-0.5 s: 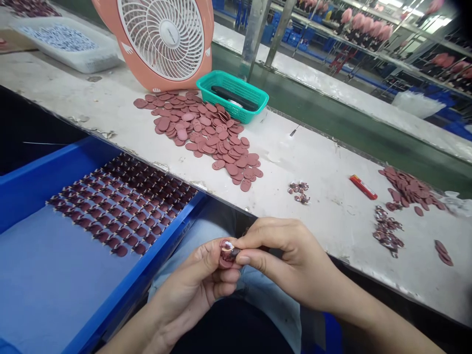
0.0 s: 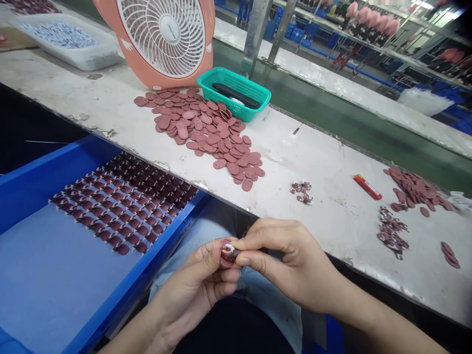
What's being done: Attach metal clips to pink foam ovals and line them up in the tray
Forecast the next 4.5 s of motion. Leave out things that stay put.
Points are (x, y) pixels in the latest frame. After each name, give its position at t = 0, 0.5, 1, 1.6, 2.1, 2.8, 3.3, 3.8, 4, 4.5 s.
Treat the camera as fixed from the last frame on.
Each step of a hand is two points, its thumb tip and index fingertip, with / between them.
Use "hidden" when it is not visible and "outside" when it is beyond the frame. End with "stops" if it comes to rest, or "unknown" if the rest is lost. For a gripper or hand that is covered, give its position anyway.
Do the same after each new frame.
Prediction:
pink foam oval with metal clip: (228, 253) (222, 250) (214, 254) (193, 217) (141, 219) (107, 260) (108, 261) (119, 257) (124, 256) (124, 256)
clear glue bottle: (289, 139) (289, 139) (289, 139) (289, 139) (289, 139) (289, 139) (289, 139) (289, 139) (281, 145) (266, 222)
left hand: (226, 247)/(230, 251) (222, 242)/(233, 246) (218, 245)/(227, 243) (200, 230)/(200, 232) (175, 225)/(175, 228) (124, 263)/(124, 263) (127, 258)/(123, 259) (187, 215)/(187, 199) (244, 212)/(248, 189) (238, 256)/(250, 251)
right hand: (236, 258)/(229, 262) (233, 268)/(224, 237) (227, 258)/(222, 259) (216, 231)/(208, 221) (174, 234)/(166, 229) (208, 249)/(199, 248) (218, 245)/(209, 243) (279, 162)/(301, 142) (275, 146)/(279, 143) (244, 232)/(248, 227)

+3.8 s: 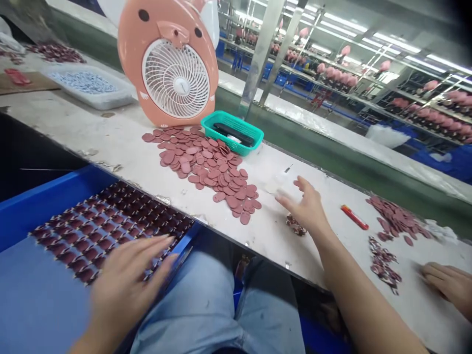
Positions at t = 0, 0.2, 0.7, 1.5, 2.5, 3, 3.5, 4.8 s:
clear glue bottle: (279, 180) (276, 180) (269, 264) (312, 283) hidden hidden (297, 333) (290, 253)
pink foam oval: hidden hidden hidden (197, 288) (211, 302) (211, 301) (210, 301) (198, 289)
left hand: (187, 254)/(189, 237) (244, 249)/(248, 225) (241, 303)/(254, 299) (192, 289)/(206, 267) (210, 307)/(215, 282) (210, 310)/(215, 284) (210, 310)/(214, 286) (205, 290)/(199, 269)
right hand: (275, 196)/(293, 178) (270, 181)/(273, 177) (247, 275)/(250, 267) (328, 287)/(298, 264) unknown

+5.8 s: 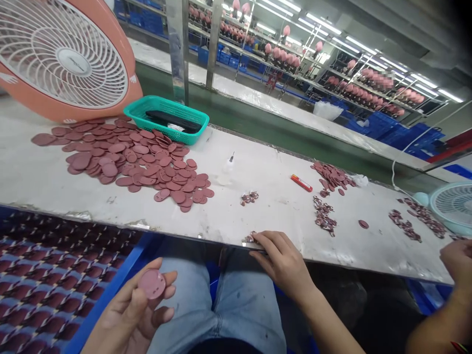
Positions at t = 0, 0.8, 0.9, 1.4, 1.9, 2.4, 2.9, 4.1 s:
pink foam oval: (152, 285) (178, 329) (178, 331) (179, 325) (178, 324) (170, 339) (162, 337) (159, 328)
metal clip: (250, 238) (194, 311) (192, 316) (187, 323) (186, 325) outside outside (165, 336)
left hand: (156, 279)/(156, 263) (175, 320)/(197, 305) (173, 323)/(196, 311) (178, 315)/(197, 306) (175, 312)/(196, 305) (170, 338)/(185, 317) (164, 344)/(182, 315) (156, 327)/(178, 310)
right hand: (253, 253)/(249, 237) (199, 328)/(184, 320) (196, 333)/(182, 323) (194, 337)/(182, 328) (194, 336)/(182, 338) outside/(170, 353) outside (165, 347)/(156, 342)

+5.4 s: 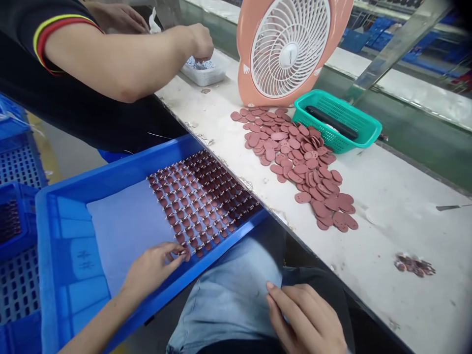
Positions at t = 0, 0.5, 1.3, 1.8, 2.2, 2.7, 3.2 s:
clear glue bottle: (420, 211) (420, 211) (420, 211) (420, 211) (414, 214) (435, 321) outside
pink foam oval: hidden hidden (310, 191) (307, 209) (329, 223) (341, 280) outside
metal clip: (383, 139) (383, 139) (419, 181) (433, 197) (470, 219) outside outside
left hand: (184, 253)/(186, 254) (187, 256)/(189, 257) (305, 221)/(318, 197) (305, 213)/(305, 213) (343, 232)/(329, 226) (380, 321)/(361, 308) outside/(345, 346)
right hand: (272, 295)/(268, 293) (297, 293)/(294, 288) (429, 150)/(440, 146) (424, 193)/(422, 191) (391, 214)/(390, 204) (337, 299)/(356, 291) outside/(344, 302)

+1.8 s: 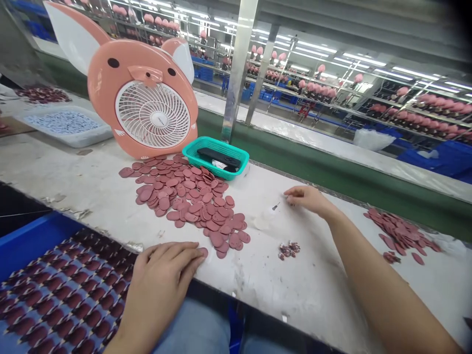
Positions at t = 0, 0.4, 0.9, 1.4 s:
clear glue bottle: (267, 213) (268, 222) (260, 330) outside
pink foam oval: (202, 252) (209, 264) (212, 327) outside
metal clip: (288, 198) (294, 211) (313, 247) (313, 247)
left hand: (200, 258)/(205, 256) (216, 269)/(216, 263) outside/(240, 342) outside
right hand: (285, 195)/(285, 193) (265, 223)/(266, 214) (216, 351)/(241, 321) outside/(230, 345)

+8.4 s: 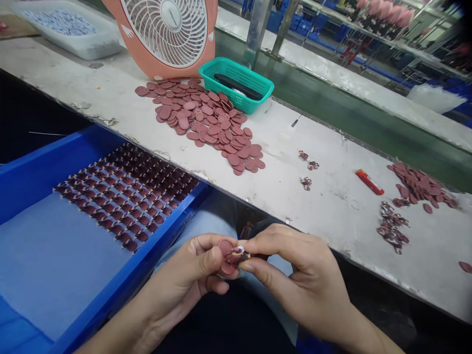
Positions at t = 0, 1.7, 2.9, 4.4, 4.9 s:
pink foam oval: (226, 256) (221, 272) (210, 251) (26, 200) (33, 200)
metal clip: (238, 254) (230, 297) (217, 259) (16, 203) (24, 201)
left hand: (225, 248)/(234, 253) (219, 280)/(232, 264) (209, 244)/(219, 249) (31, 192)/(25, 193) (43, 194)/(35, 195)
right hand: (242, 262)/(231, 251) (239, 304)/(227, 281) (223, 262)/(211, 256) unknown

